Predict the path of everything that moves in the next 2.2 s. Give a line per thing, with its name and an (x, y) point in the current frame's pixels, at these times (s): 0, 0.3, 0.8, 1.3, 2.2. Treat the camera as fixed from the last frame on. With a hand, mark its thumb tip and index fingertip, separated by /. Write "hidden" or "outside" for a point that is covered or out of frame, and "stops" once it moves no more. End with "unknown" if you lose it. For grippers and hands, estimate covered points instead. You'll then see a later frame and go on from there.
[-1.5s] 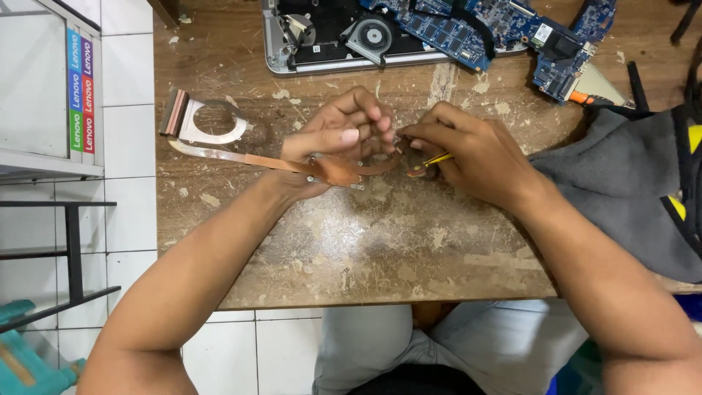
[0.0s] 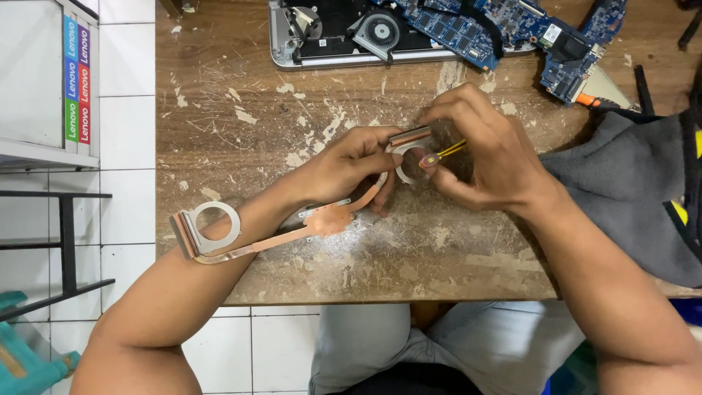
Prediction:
small yellow-handled brush: (444, 153) (444, 137) (430, 139) (421, 149) (413, 141)
left hand: (403, 158)/(424, 161) (398, 165)/(430, 155) (398, 163)/(426, 143) (393, 161)/(420, 152) (386, 157)/(423, 135)
right hand: (429, 160)/(427, 121) (443, 135)/(443, 127) (429, 147)/(429, 135) (421, 159)/(431, 154) (427, 142)/(429, 148)

